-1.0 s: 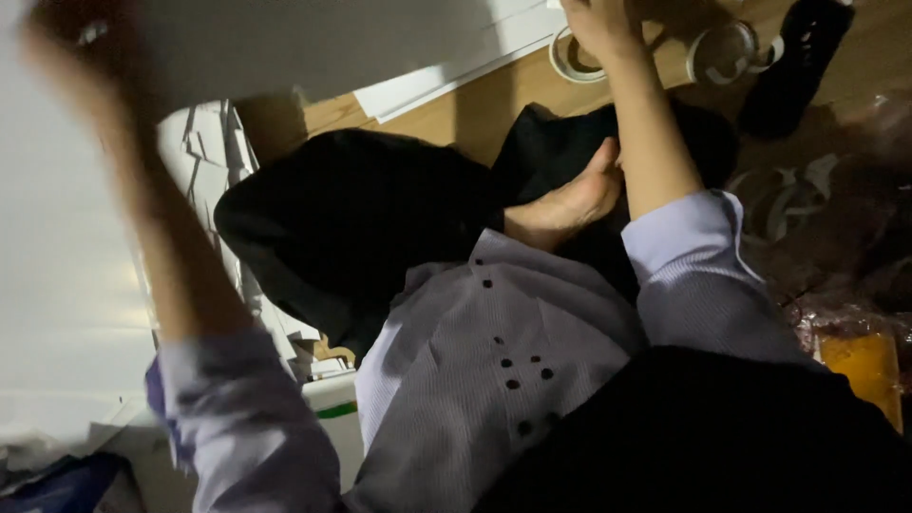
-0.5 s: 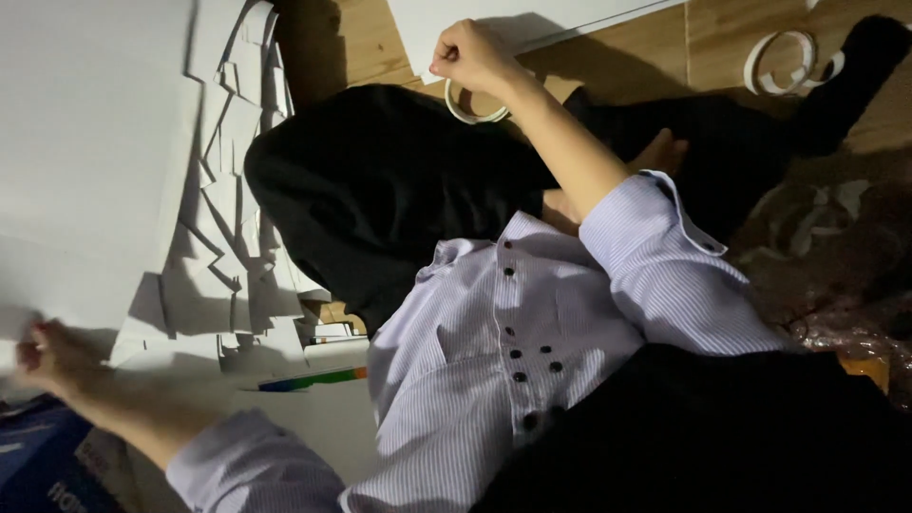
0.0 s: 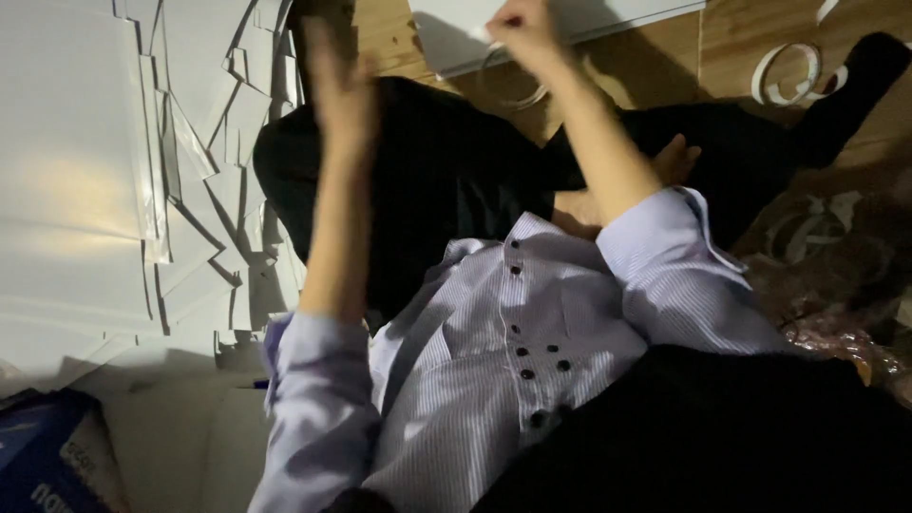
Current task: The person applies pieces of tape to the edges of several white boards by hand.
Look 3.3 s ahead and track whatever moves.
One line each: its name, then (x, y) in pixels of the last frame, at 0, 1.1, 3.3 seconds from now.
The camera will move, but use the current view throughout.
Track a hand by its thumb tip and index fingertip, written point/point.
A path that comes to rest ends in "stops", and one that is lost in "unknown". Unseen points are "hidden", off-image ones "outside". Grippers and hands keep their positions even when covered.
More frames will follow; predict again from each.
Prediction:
roll of white tape: (513, 77) (469, 88) hidden
left hand: (359, 65)/(316, 46) (461, 141)/(436, 93) (397, 115)/(421, 63)
right hand: (486, 29)/(487, 27) (430, 48)/(440, 56) unknown

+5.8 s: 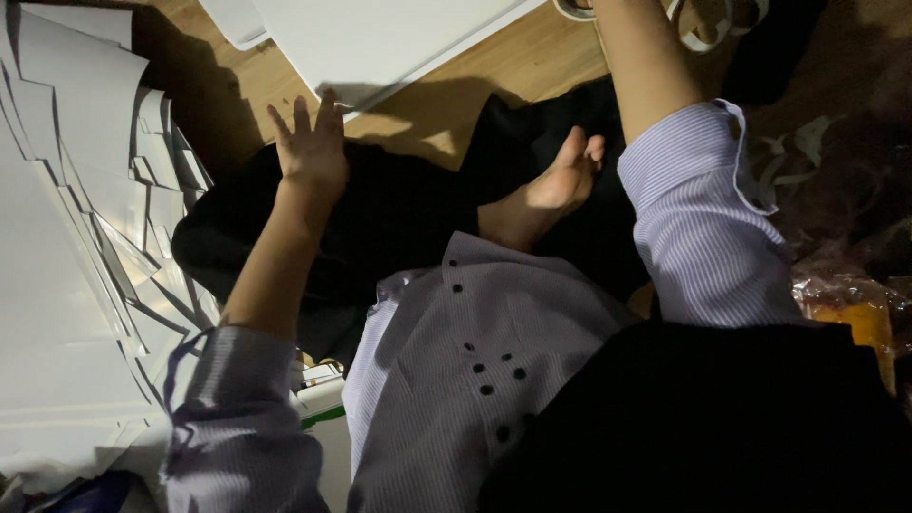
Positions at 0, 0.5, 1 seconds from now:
roll of white tape: hidden (549, 32) (536, 61)
left hand: (329, 147)/(337, 107) (387, 121)/(320, 85) (406, 126)/(382, 170)

